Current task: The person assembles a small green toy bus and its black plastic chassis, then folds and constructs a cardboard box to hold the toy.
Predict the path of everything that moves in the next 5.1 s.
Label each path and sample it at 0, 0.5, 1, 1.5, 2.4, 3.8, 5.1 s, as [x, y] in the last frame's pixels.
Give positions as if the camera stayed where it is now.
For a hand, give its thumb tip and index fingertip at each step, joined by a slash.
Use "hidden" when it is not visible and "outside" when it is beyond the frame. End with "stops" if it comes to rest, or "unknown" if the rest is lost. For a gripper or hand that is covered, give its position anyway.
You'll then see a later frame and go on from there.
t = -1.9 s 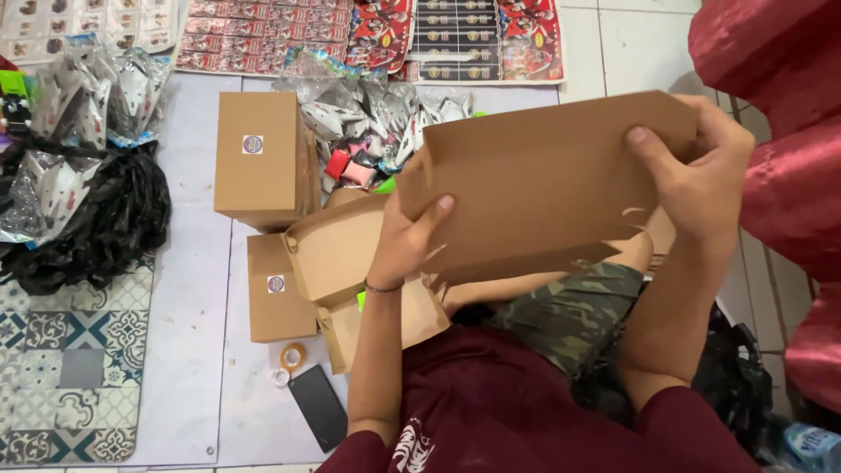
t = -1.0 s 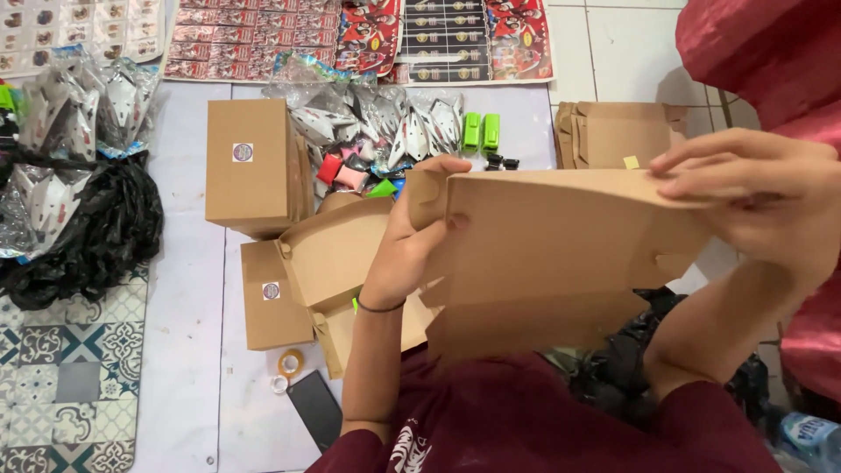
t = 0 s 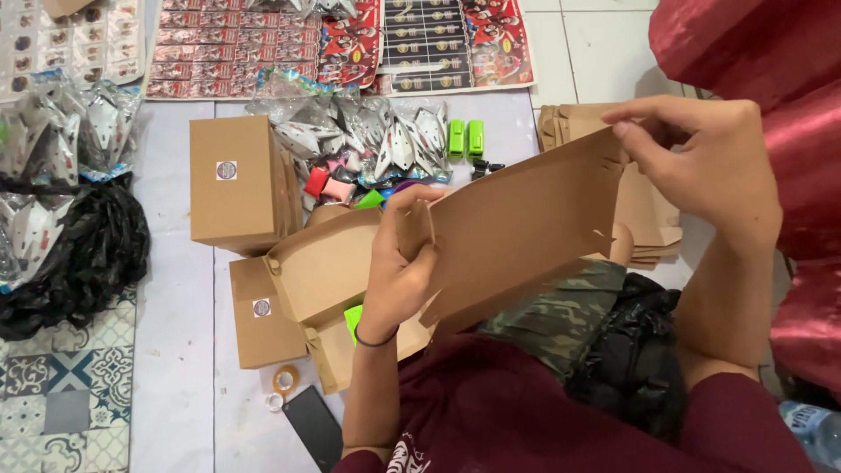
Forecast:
brown cardboard box blank: [523, 236] [528, 247] [531, 265] [515, 274] [533, 296] [528, 279] [496, 225]
left hand: [431, 252]/[440, 198] [422, 250]/[408, 192] [430, 258]/[426, 205] [381, 215]/[417, 195] [426, 235]/[442, 225] [411, 241]/[447, 223] [416, 208]/[425, 202]
right hand: [623, 128]/[614, 112] [645, 180]/[627, 150] [672, 291]/[583, 177] [587, 190]/[566, 170] [573, 232]/[554, 230] [566, 210]/[555, 214] [582, 208]/[547, 188]

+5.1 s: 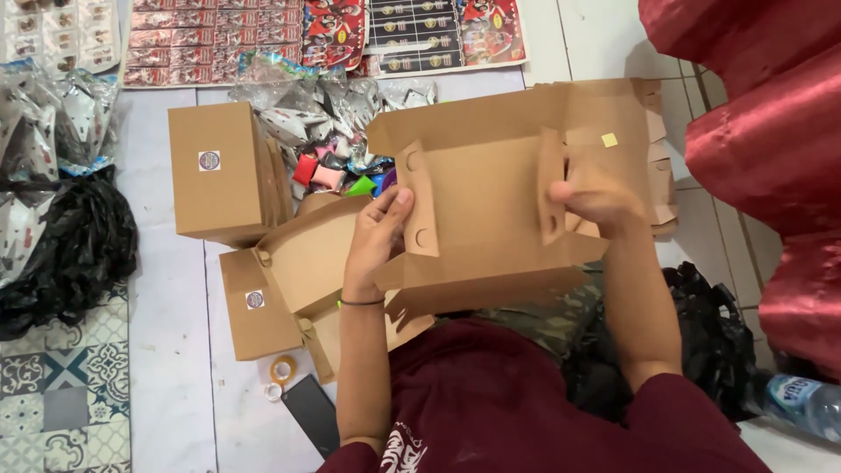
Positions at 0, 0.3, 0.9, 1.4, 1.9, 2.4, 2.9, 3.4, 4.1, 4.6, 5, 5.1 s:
brown cardboard box blank: [484, 210] [498, 188] [486, 193] [467, 216] [464, 222] [467, 227] [458, 212] [410, 239] [408, 224] [435, 212] [433, 227] [430, 237]
left hand: [401, 195]/[410, 188] [390, 217]/[417, 208] [395, 217]/[405, 208] [404, 235]/[391, 198] [400, 237]/[386, 207] [391, 237]/[376, 197] [384, 223]/[381, 206] [371, 223]/[375, 206] [340, 246]/[352, 227] [330, 250]/[347, 228] stops
right hand: [571, 190]/[535, 169] [564, 133]/[569, 163] [578, 156]/[564, 158] [532, 214]/[552, 214] [526, 203]/[547, 211] [525, 213]/[535, 204] [499, 193]/[495, 205] [450, 225]/[465, 211] [459, 225]/[470, 224] [497, 232]/[497, 233] [486, 262]/[502, 253] [477, 263]/[494, 247]

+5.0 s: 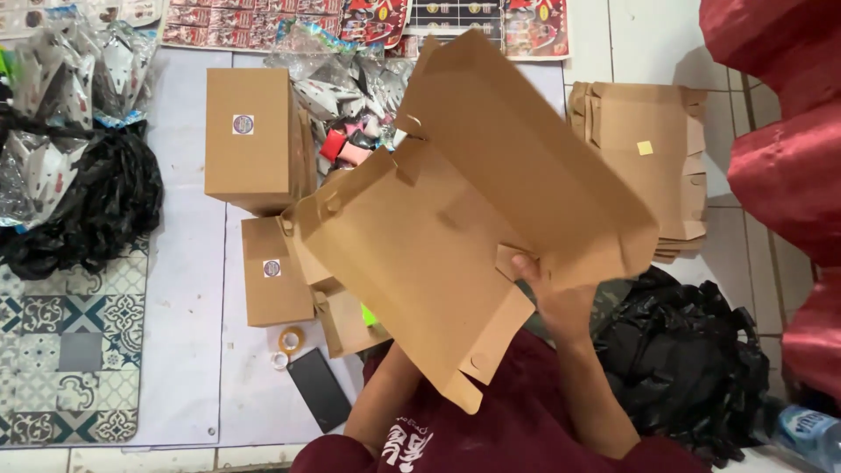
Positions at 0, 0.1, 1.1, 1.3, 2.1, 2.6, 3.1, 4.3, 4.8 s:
brown cardboard box blank: [467, 221] [462, 230] [467, 227] [480, 226] [490, 195] [508, 194] [483, 182] [465, 154] [428, 148]
left hand: [357, 233]/[379, 212] [357, 232]/[381, 210] [368, 221]/[410, 191] [366, 222]/[412, 192] [416, 236]/[386, 184] [416, 220]/[405, 182] [436, 234]/[413, 194] [433, 235]/[430, 215] [446, 245]/[456, 255]
right hand: [518, 263]/[535, 256] [510, 263]/[529, 248] [536, 247]/[533, 242] [551, 241]/[539, 238] [572, 237]/[549, 243] [613, 238]/[608, 246] [532, 247]/[528, 226] [519, 249]/[529, 205] [494, 253]/[509, 243]

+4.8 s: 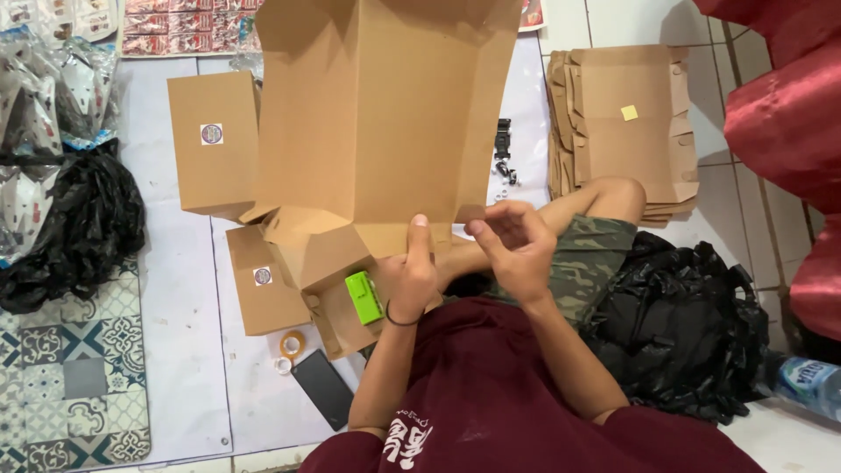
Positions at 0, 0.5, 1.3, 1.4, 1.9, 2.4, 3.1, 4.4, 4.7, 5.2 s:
brown cardboard box blank: [388, 125] [431, 122] [427, 138] [446, 157] [477, 205] [483, 193] [491, 215] [494, 231] [492, 227] [484, 231]
left hand: [419, 224]/[431, 233] [412, 239]/[410, 236] [399, 262]/[388, 213] [400, 279]/[383, 221] [426, 286]/[400, 210] [490, 221]/[464, 181] [576, 158]/[551, 117] [515, 180]/[522, 173] [542, 199]/[537, 182] [541, 213]/[541, 191]
right hand: [469, 227]/[483, 215] [559, 176]/[561, 135] [659, 150]/[594, 176] [668, 141]/[590, 146] [573, 170]/[572, 134] [578, 180]/[591, 130] [583, 203]/[592, 158] [555, 207]/[554, 196] [567, 202]/[561, 192] [548, 212]/[550, 209]

